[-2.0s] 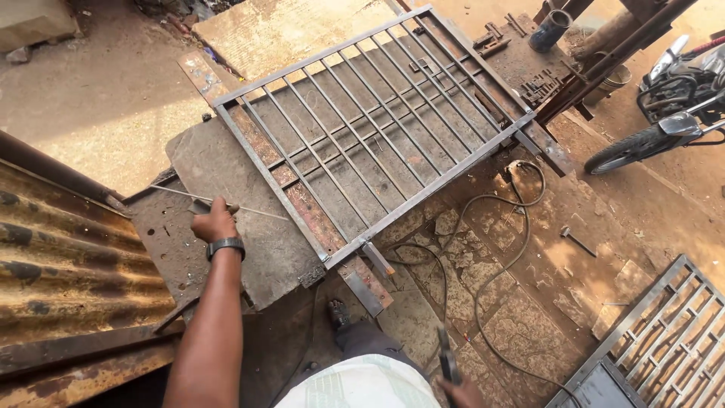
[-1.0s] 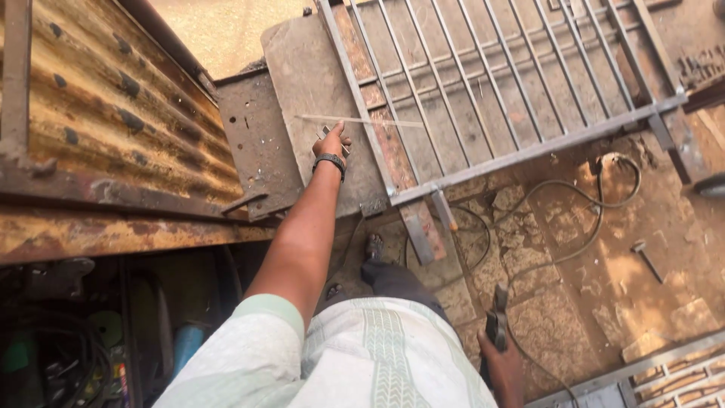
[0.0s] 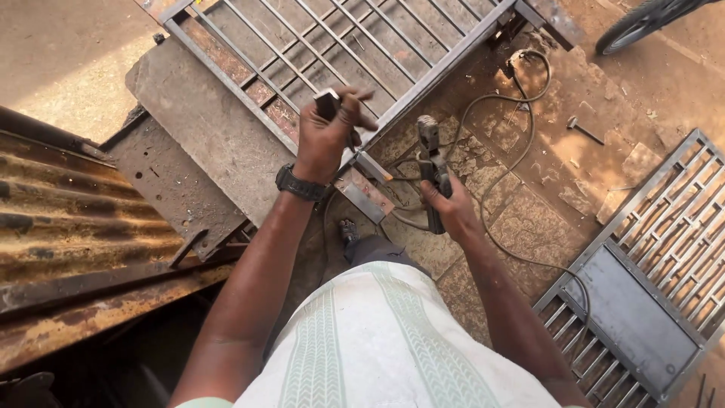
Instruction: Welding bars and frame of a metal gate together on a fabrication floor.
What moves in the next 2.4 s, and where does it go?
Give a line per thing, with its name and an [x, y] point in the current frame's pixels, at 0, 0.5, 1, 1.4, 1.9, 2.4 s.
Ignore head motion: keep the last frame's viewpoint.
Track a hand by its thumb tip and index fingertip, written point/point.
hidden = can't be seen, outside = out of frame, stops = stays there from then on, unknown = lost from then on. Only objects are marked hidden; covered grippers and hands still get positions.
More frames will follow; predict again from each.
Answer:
black electrode holder with cable: [433, 172] [424, 206] [417, 213] [419, 215] [420, 233] [406, 222]
thin welding rod: [353, 100] [302, 173] [284, 180] [287, 171] [291, 187] [282, 154]
small dark welding glass: [327, 104] [345, 169] [343, 179] [341, 177] [257, 192] [253, 164]
left hand: [350, 101]/[364, 102] [370, 165]/[353, 167] [361, 180]/[345, 178] [361, 177]/[343, 175] [289, 193]/[259, 195] [281, 153]/[253, 166]
right hand: [425, 185]/[429, 191] [412, 216]/[418, 223] [406, 222]/[413, 234] [410, 225]/[416, 232] [421, 252]/[415, 233] [403, 239]/[397, 224]

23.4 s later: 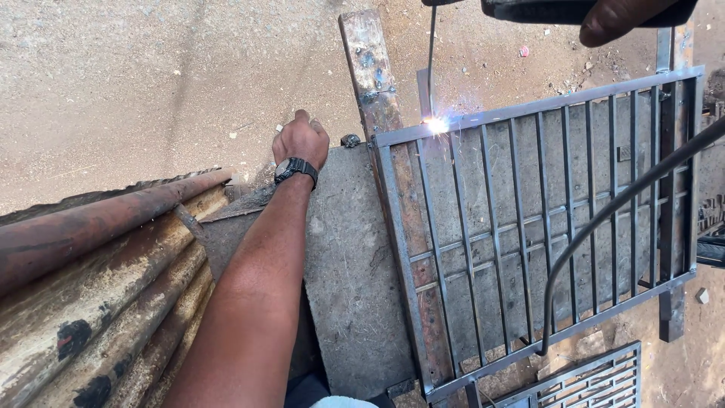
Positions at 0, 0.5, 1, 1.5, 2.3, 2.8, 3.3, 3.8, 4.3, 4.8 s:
black electrode holder with cable: hidden hidden hidden [489, 291] [487, 283] [484, 279] [483, 280] [484, 276] stops
left hand: [314, 124]/[306, 124] [311, 121]/[302, 120] [304, 144]/[283, 128] [317, 218]/[268, 202] [327, 221]/[283, 197] stops

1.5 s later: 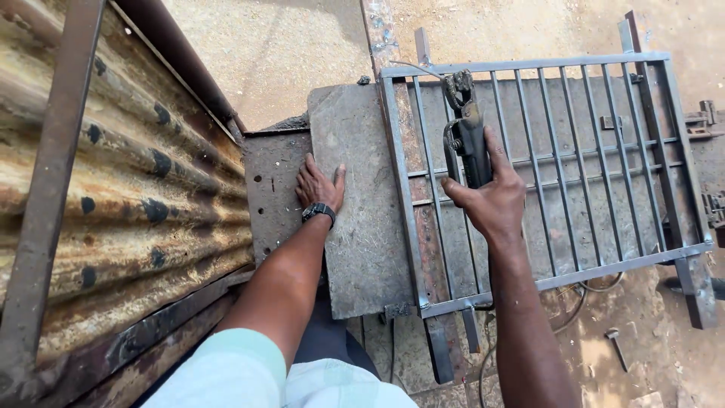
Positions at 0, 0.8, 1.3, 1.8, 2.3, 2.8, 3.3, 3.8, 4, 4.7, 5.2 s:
thin welding rod: [417, 67] [424, 82] [421, 80] [421, 80] [422, 80] [426, 79] stops
left hand: [344, 168]/[306, 155] [351, 166]/[318, 147] stops

